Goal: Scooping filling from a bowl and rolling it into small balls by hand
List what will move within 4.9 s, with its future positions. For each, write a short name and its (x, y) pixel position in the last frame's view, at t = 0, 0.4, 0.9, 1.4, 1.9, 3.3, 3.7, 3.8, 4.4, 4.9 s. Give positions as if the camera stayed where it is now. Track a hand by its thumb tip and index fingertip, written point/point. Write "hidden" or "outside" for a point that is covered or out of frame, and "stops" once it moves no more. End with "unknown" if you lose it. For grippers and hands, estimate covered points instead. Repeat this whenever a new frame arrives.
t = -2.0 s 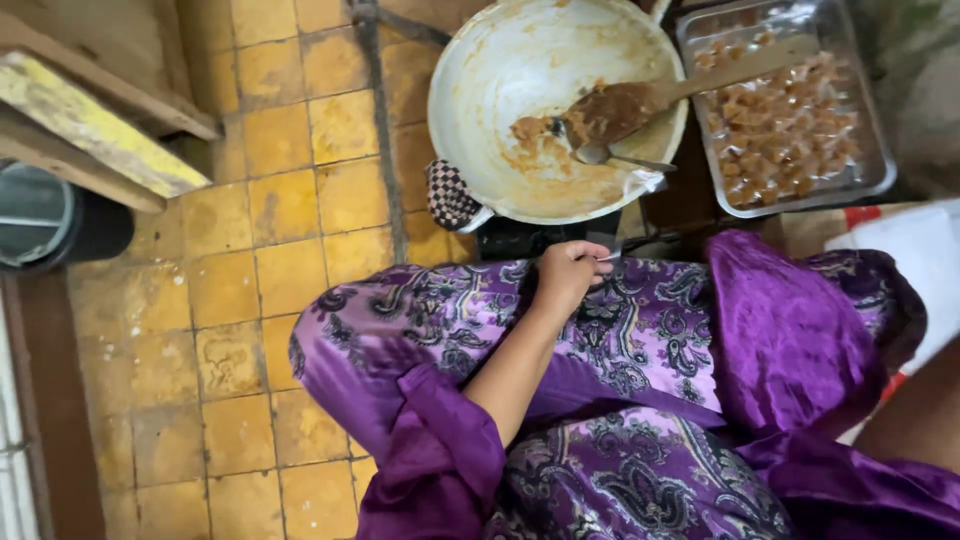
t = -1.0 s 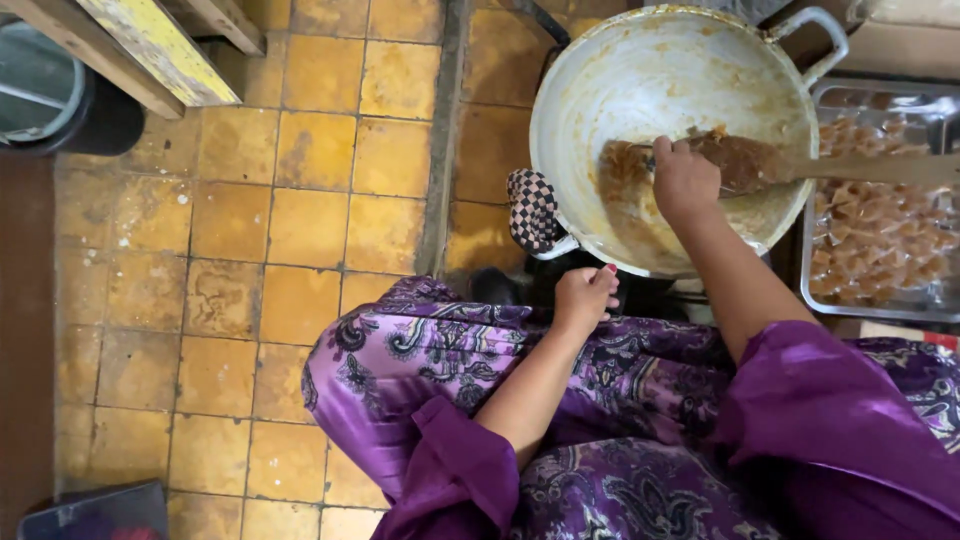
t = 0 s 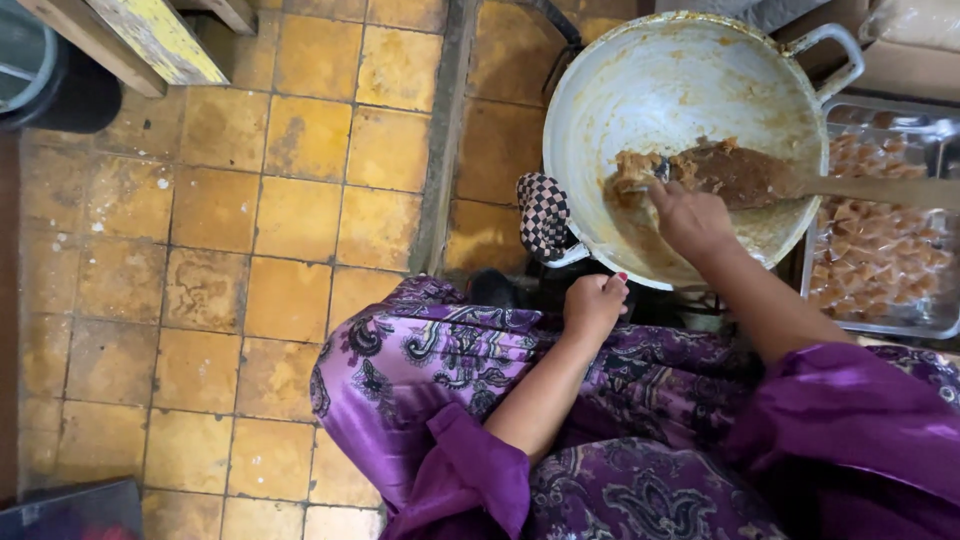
metal spoon: (642, 187) (639, 191) (627, 203) (633, 192) (646, 185) (658, 198) (643, 201) (644, 205) (643, 218) (656, 202)
right hand: (666, 213)/(658, 199) (666, 216)/(651, 201) (653, 227)/(636, 207) (662, 219)/(649, 197) (666, 212)/(657, 199) (662, 212)/(677, 208) (655, 213)/(651, 213) (658, 218)/(656, 217) (657, 228)/(663, 227) (675, 219)/(678, 215)

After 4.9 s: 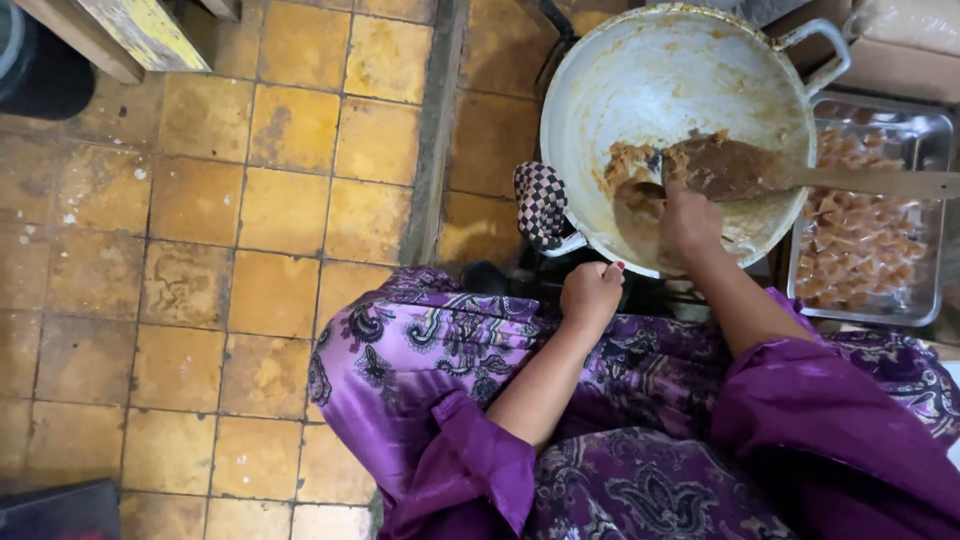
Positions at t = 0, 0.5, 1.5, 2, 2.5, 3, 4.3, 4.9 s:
metal spoon: (653, 192) (645, 220) (808, 283) (862, 293) outside outside outside outside
clear plastic wrapper: hidden hidden (724, 282) (739, 294) outside hidden outside outside
small ball of brown filling: hidden hidden (769, 261) (835, 271) outside outside outside outside
left hand: (617, 268)/(621, 282) (618, 269)/(622, 283) (716, 296)/(717, 256) (736, 308)/(728, 251) (950, 416)/outside outside outside outside
right hand: (669, 210)/(672, 207) (653, 231)/(664, 229) (809, 314)/(802, 302) (847, 327)/(855, 317) outside outside outside outside

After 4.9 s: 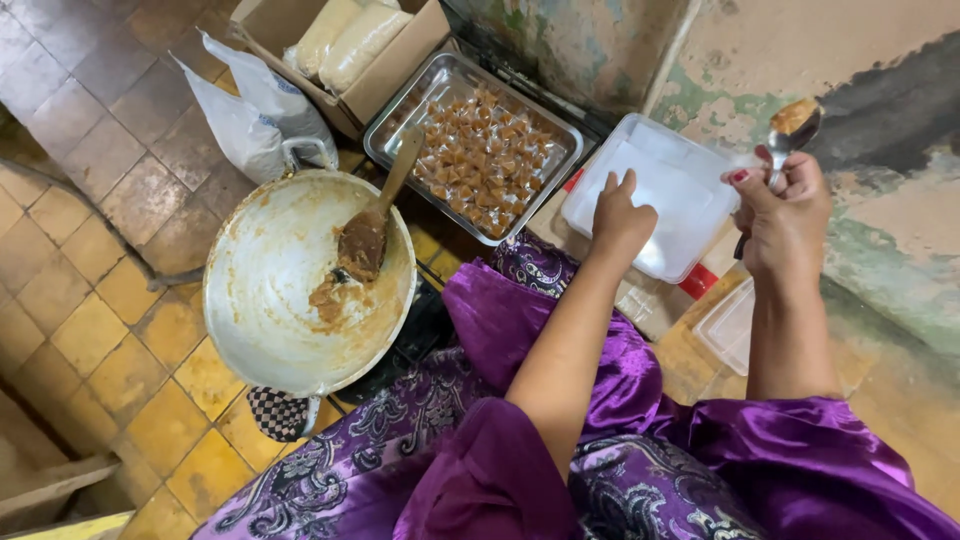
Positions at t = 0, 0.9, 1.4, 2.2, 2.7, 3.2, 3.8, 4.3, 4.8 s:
metal spoon: (780, 154) (645, 231) (530, 293) (463, 332) (442, 338) (413, 260) (349, 305) (361, 306) (361, 306)
clear plastic wrapper: (605, 236) (521, 303) (477, 330) (392, 380) (358, 374) (340, 382) (334, 390) (352, 387) (357, 396)
small ball of brown filling: (794, 116) (637, 202) (509, 282) (412, 353) (387, 358) (333, 384) (327, 388) (346, 383) (358, 396)
left hand: (639, 210)/(631, 170) (523, 307)/(506, 266) (468, 359)/(470, 335) (392, 404)/(365, 343) (369, 405)/(340, 351) (338, 411)/(310, 368) (322, 417)/(292, 373) (321, 411)/(304, 375) (332, 415)/(323, 374)
right hand: (737, 171)/(765, 164) (605, 256)/(630, 238) (507, 331)/(521, 311) (456, 344)/(449, 334) (434, 346)/(430, 342) (430, 282)/(426, 279) (357, 304)/(352, 305) (371, 363)/(358, 358) (388, 369)/(348, 378)

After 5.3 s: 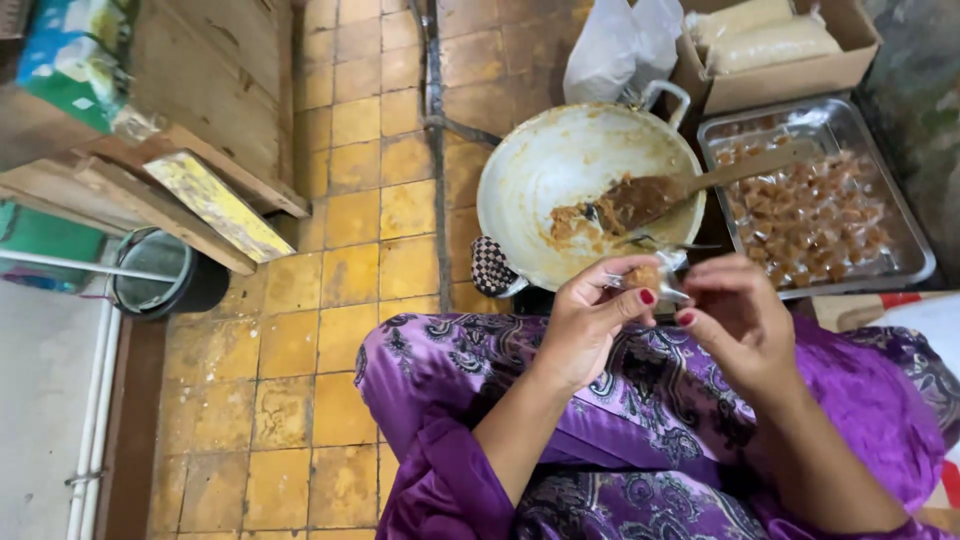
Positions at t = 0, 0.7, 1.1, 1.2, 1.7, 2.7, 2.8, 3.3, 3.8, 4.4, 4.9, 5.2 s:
clear plastic wrapper: (655, 280) (687, 357) (687, 341) (693, 346) (694, 351) (665, 293) (656, 266) (624, 196) (612, 214) (637, 283) (646, 311) (652, 311)
small ball of brown filling: (645, 280) (685, 346) (686, 339) (693, 345) (694, 350) (665, 278) (654, 253) (621, 183) (610, 209) (637, 281) (646, 313) (652, 313)
left hand: (652, 297)/(653, 266) (671, 361)/(690, 308) (689, 358)/(690, 314) (691, 362)/(695, 321) (695, 364)/(697, 323) (643, 271)/(658, 242) (630, 242)/(644, 226) (582, 169)/(595, 152) (574, 210)/(584, 176) (605, 290)/(610, 250) (631, 343)/(631, 302) (638, 337)/(637, 304)
right hand: (685, 310)/(692, 283) (706, 299)/(690, 285) (716, 334)/(694, 302) (719, 336)/(683, 296) (745, 347)/(661, 292) (690, 255)/(682, 257) (679, 217)/(670, 221) (651, 136)/(639, 129) (621, 226)/(621, 177) (653, 302)/(654, 260) (678, 323)/(669, 296) (682, 315)/(670, 291)

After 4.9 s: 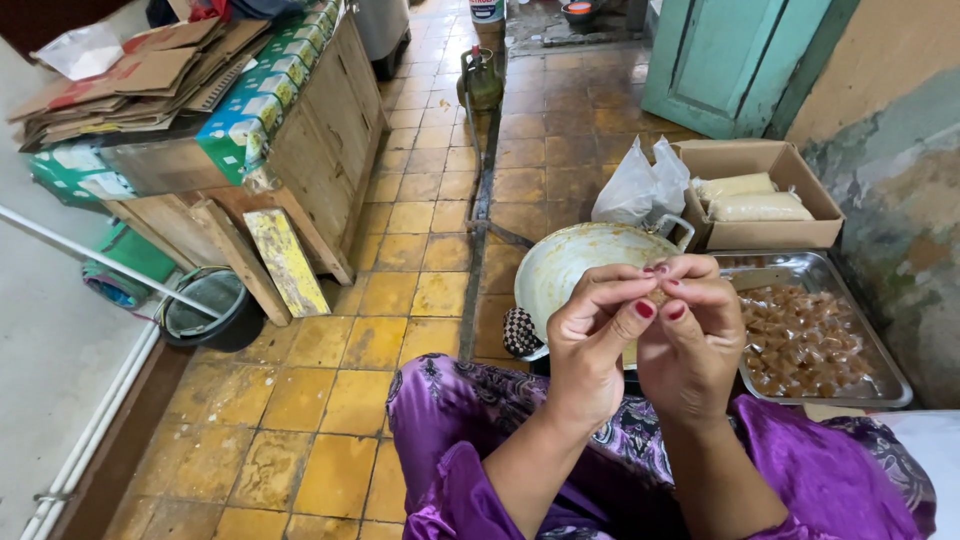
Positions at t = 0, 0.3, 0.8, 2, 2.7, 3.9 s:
clear plastic wrapper: (658, 291) (662, 294) (640, 301) (640, 304) (648, 307) hidden
small ball of brown filling: (658, 293) (662, 296) (640, 300) (640, 303) (648, 308) hidden
left hand: (649, 303)/(650, 282) (653, 301)/(653, 286) (623, 293)/(627, 279) (616, 294)/(621, 275) (638, 312)/(637, 299) (638, 311)/(638, 304)
right hand: (678, 302)/(673, 290) (681, 300)/(673, 290) (667, 291)/(656, 281) (670, 290)/(653, 278) (658, 311)/(658, 305) (640, 312)/(636, 310)

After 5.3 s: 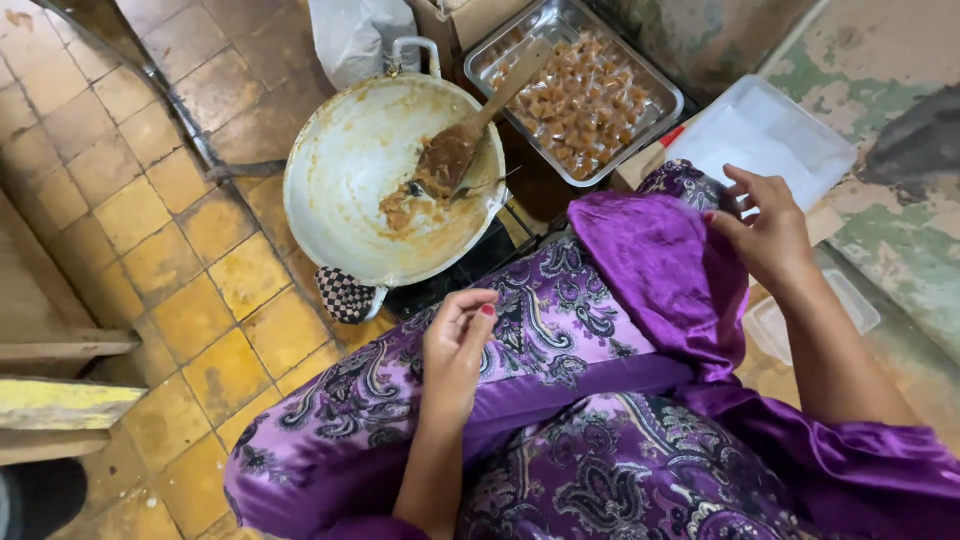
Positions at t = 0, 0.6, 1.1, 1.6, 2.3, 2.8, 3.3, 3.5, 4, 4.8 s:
metal spoon: (480, 186) (480, 186) (457, 198) (392, 205) (394, 223) (399, 216) (402, 217) (403, 215) (405, 231) (426, 216)
clear plastic wrapper: hidden (462, 267) (439, 310) (398, 319) (402, 315) (402, 318) (403, 315) (407, 319) (402, 317) (405, 311)
left hand: (491, 314)/(495, 298) (446, 270)/(447, 260) (427, 312)/(426, 300) (381, 319)/(390, 315) (387, 319)/(392, 312) (383, 321)/(392, 315) (386, 321)/(392, 315) (388, 323)/(394, 314) stops
right hand: (710, 221)/(727, 173) (468, 270)/(440, 221) (467, 190)/(473, 180) (415, 203)/(415, 196) (422, 224)/(416, 219) (431, 218)/(418, 211) (429, 215)/(423, 210) (426, 211)/(426, 208) (418, 221)/(418, 222) (449, 210)/(443, 206)

